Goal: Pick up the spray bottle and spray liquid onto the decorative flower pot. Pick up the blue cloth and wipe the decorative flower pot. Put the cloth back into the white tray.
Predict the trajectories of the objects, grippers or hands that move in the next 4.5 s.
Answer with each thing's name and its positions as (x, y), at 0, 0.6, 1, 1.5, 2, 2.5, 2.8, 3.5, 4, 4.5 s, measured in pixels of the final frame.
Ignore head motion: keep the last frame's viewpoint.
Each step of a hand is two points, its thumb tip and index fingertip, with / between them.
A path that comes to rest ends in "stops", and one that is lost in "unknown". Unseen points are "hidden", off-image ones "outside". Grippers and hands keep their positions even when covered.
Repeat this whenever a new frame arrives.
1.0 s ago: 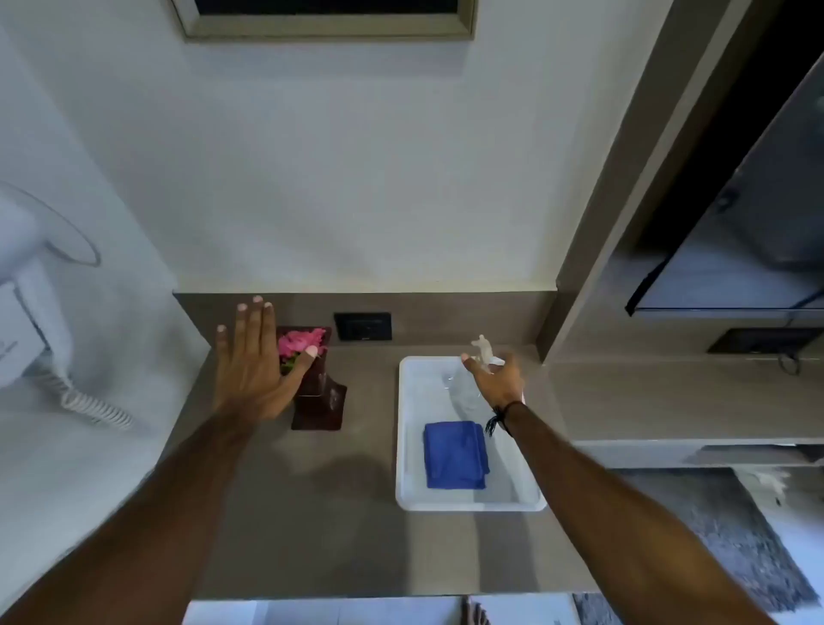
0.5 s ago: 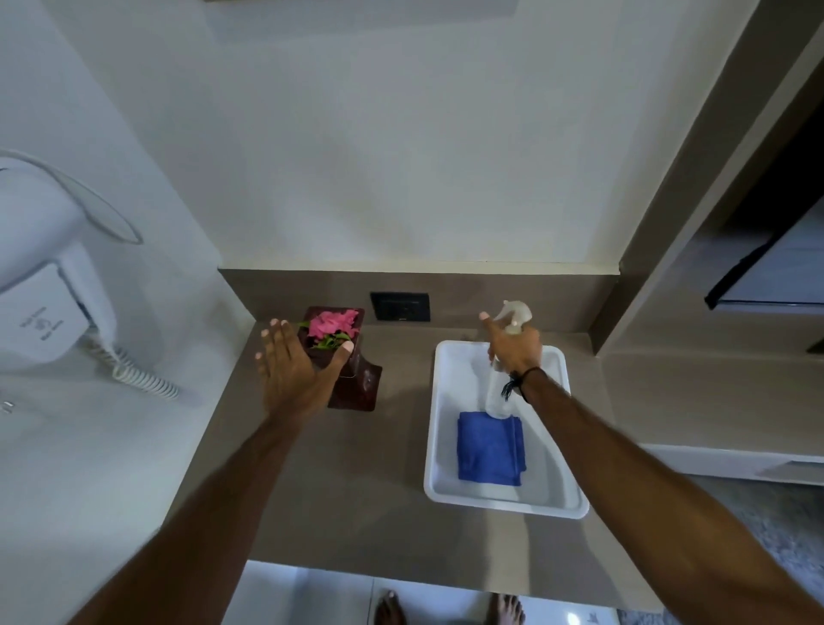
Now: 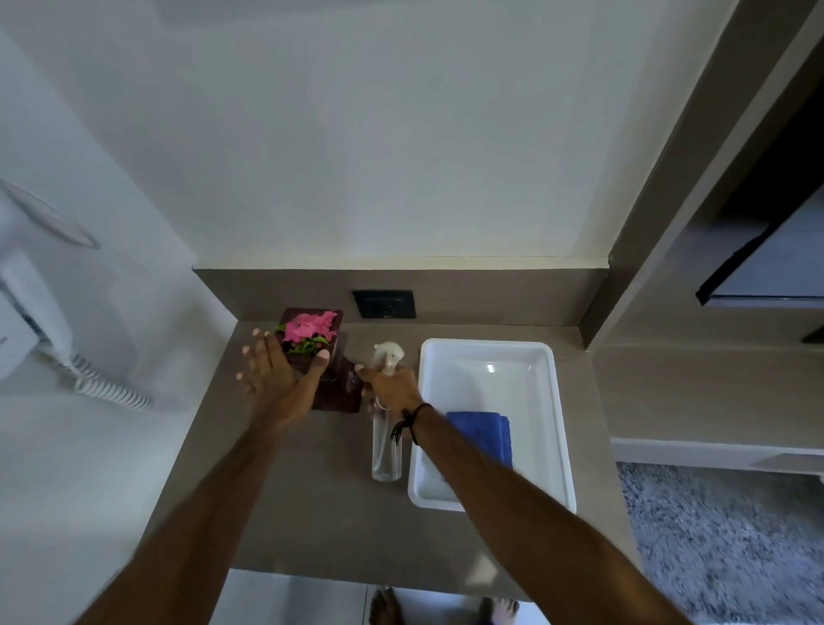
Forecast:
clear spray bottle: (388, 415) (416, 375) (485, 355) stops
blue cloth: (482, 438) (482, 438) (482, 438) (469, 448) (423, 406) (343, 353) (360, 368) (350, 375) (355, 375) (352, 367)
right hand: (356, 371)/(365, 382) (391, 327)/(403, 331) (471, 325)/(470, 330) (461, 441)/(486, 409) (427, 386)/(436, 392) (336, 384)/(346, 351) (351, 392)/(362, 359) (348, 383)/(355, 366) (352, 383)/(356, 375) (364, 372)/(359, 353)

